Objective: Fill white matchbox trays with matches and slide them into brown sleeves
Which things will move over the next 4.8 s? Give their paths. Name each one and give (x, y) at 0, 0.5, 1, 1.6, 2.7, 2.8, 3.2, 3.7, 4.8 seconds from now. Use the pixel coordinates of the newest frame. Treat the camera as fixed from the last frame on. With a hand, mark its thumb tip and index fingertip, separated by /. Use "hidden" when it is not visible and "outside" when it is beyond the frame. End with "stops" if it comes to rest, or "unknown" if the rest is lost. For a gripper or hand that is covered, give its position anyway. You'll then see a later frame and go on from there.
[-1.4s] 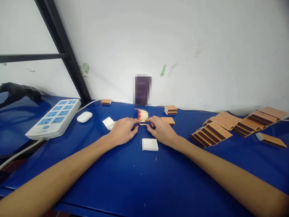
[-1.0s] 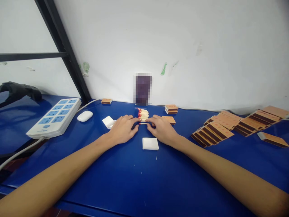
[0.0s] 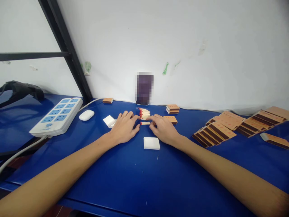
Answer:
right hand: (152, 123)/(146, 120) (151, 123)/(146, 122) (151, 123)/(146, 121) (151, 123)/(146, 122) (151, 123)/(145, 122) (151, 123)/(145, 123) (151, 123)/(145, 120) (151, 123)/(144, 120) (146, 126)/(145, 127)

